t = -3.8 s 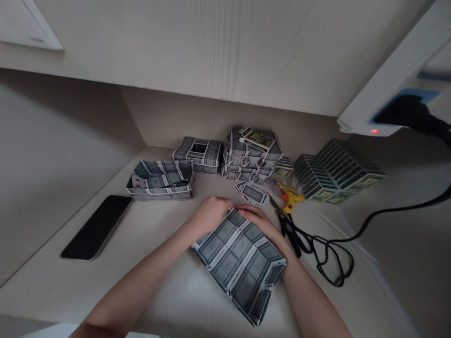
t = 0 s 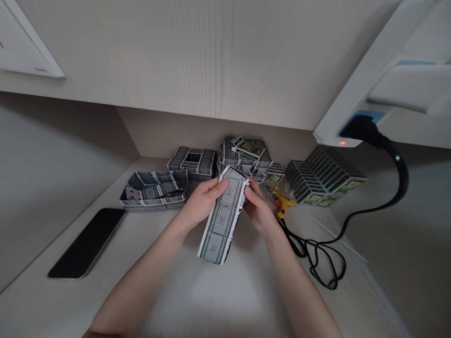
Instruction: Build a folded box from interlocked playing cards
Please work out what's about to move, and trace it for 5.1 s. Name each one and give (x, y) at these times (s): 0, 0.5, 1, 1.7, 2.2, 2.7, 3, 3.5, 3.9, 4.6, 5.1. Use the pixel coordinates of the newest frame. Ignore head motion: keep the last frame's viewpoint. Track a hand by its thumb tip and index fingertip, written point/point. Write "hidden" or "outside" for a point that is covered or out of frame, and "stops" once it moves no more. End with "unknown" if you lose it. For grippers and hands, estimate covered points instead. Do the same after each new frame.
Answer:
open playing-card box: (223, 215) (222, 218) (224, 212) (226, 206) (227, 210) (227, 211) stops
left hand: (230, 182)/(237, 187) (232, 190)/(235, 194) (233, 200)/(233, 203) (242, 216)/(233, 184) (255, 223)/(243, 192) (256, 223)/(245, 197) (254, 224)/(246, 200) (241, 212)/(234, 183) (241, 215)/(245, 187) (237, 210)/(241, 184) (237, 212)/(243, 186)
right hand: (245, 189)/(241, 177) (243, 195)/(242, 181) (243, 210)/(250, 177) (249, 197)/(242, 176) (251, 187)/(253, 198) (250, 192)/(252, 198) (248, 192)/(249, 198) (257, 190)/(254, 194) (255, 194)/(253, 195) (254, 193)/(250, 196) (252, 196)/(253, 198)

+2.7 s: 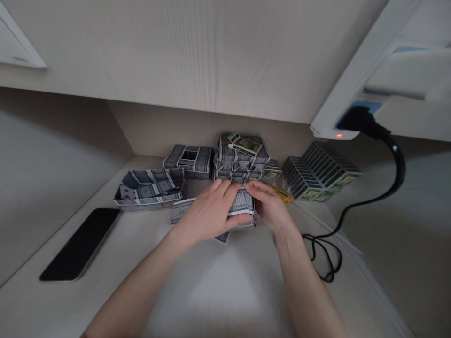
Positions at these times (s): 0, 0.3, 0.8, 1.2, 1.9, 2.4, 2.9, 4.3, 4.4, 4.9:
left hand: (253, 219)/(242, 193) (252, 220)/(244, 196) (239, 208)/(231, 179) (239, 211)/(242, 184) (235, 206)/(238, 180) (235, 209)/(240, 183) (223, 191)/(223, 193) (231, 193)/(229, 200) (231, 194)/(228, 201) (233, 196)/(227, 207)
right hand: (247, 187)/(249, 194) (245, 188)/(246, 194) (255, 186)/(252, 191) (253, 190)/(250, 191) (252, 189)/(248, 192) (250, 192)/(250, 195) (253, 189)/(253, 195) (252, 202)/(250, 205) stops

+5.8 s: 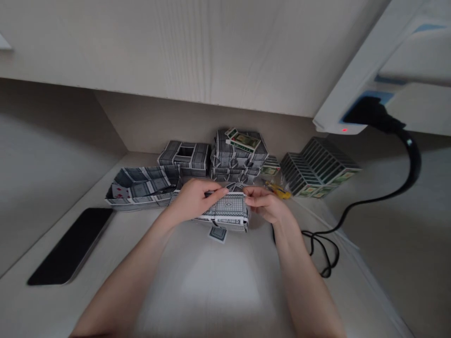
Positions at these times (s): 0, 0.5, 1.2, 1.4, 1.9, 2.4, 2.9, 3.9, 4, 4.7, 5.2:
open playing-card box: (218, 208) (217, 207) (211, 213) (209, 210) (211, 215) (212, 239) (224, 236) (230, 240) (230, 240) (219, 244) (217, 249)
folded playing-card piece: hidden hidden hidden hidden hidden hidden hidden hidden hidden (232, 197) (231, 209)
left hand: (228, 192)/(221, 202) (226, 190)/(212, 202) (229, 196)/(224, 204) (226, 193)/(224, 199) (220, 176)/(223, 183) (229, 205)/(238, 205) (217, 187)/(218, 188) (224, 192)/(230, 187) (224, 192)/(230, 187) (213, 203)/(219, 195) (216, 205)/(216, 207)
right hand: (245, 201)/(252, 203) (247, 214)/(238, 194) (230, 229)/(223, 186) (229, 215)/(222, 182) (227, 197)/(229, 171) (228, 190)/(225, 198) (233, 202)/(225, 201) (232, 200)/(239, 178) (234, 199)/(241, 177) (227, 206)/(225, 192) (234, 201)/(229, 199)

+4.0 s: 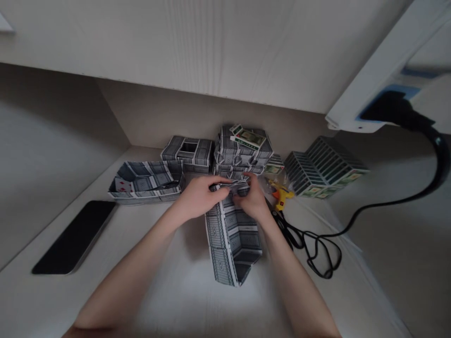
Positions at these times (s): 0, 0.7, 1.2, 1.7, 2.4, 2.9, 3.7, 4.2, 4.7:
open playing-card box: (232, 238) (221, 241) (218, 245) stops
folded playing-card piece: hidden (235, 195) (233, 206) (240, 192) (239, 184) (239, 181) (228, 179) stops
left hand: (227, 189)/(233, 184) (215, 200)/(222, 191) (218, 202)/(218, 203) (233, 203)/(241, 180) (226, 184)/(235, 175) (229, 177)/(234, 172) (228, 179)/(227, 164) (232, 195)/(230, 168) (232, 192)/(230, 168)
right hand: (237, 196)/(244, 175) (230, 203)/(227, 189) (236, 199)/(232, 196) (247, 183)/(243, 179) (247, 177)/(247, 174) (252, 185)/(246, 169) (234, 194)/(231, 170) (231, 198)/(232, 170) (231, 197)/(231, 169)

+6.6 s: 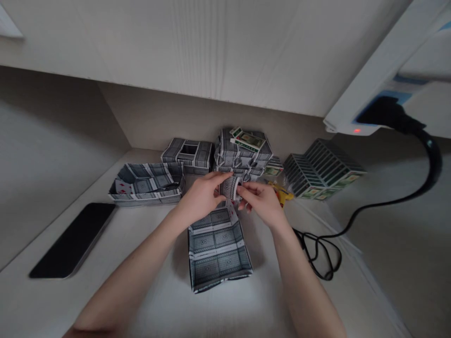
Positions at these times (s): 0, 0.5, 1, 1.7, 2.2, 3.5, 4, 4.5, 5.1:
open playing-card box: (218, 247) (218, 247) (218, 247) (218, 247) (218, 246) (216, 249) (215, 250) (210, 255) (213, 245)
folded playing-card piece: (231, 188) (231, 189) (235, 190) (252, 187) (246, 203) (242, 204) (245, 203) (237, 206) (239, 204)
left hand: (223, 197)/(235, 175) (222, 194)/(235, 175) (223, 196)/(237, 176) (223, 203)/(229, 194) (219, 202)/(220, 200) (233, 212)/(233, 200) (232, 213)/(236, 196) (225, 214)/(228, 208) (217, 193)/(225, 195)
right hand: (237, 188)/(234, 191) (234, 189)/(236, 193) (234, 190)/(239, 195) (257, 187)/(258, 188) (250, 203)/(249, 196) (242, 202)/(242, 197) (245, 197)/(245, 194) (239, 198)/(237, 198) (239, 195)/(231, 199)

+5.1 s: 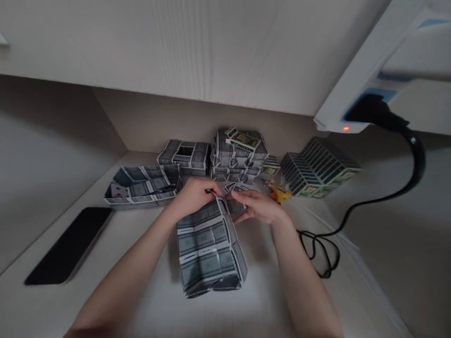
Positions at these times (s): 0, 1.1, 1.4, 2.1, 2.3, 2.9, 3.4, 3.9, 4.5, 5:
open playing-card box: (210, 246) (221, 254) (223, 255) (226, 259) (226, 259) (223, 254) (225, 249) stops
folded playing-card piece: (235, 205) hidden hidden hidden hidden (239, 192) (223, 202) (222, 205) (228, 194) (222, 203)
left hand: (213, 194)/(221, 196) (217, 198)/(223, 201) (218, 204)/(223, 204) (224, 209)/(223, 213) (225, 212)/(223, 215) (215, 210)/(214, 214) (210, 212)/(212, 214) stops
right hand: (234, 196)/(227, 200) (222, 210)/(218, 207) (223, 212)/(220, 211) (221, 214)/(220, 211) (224, 210)/(223, 211) (241, 197)/(239, 183) (226, 206)/(221, 191) (228, 207)/(216, 193) (234, 198)/(234, 189) (227, 207)/(226, 201)

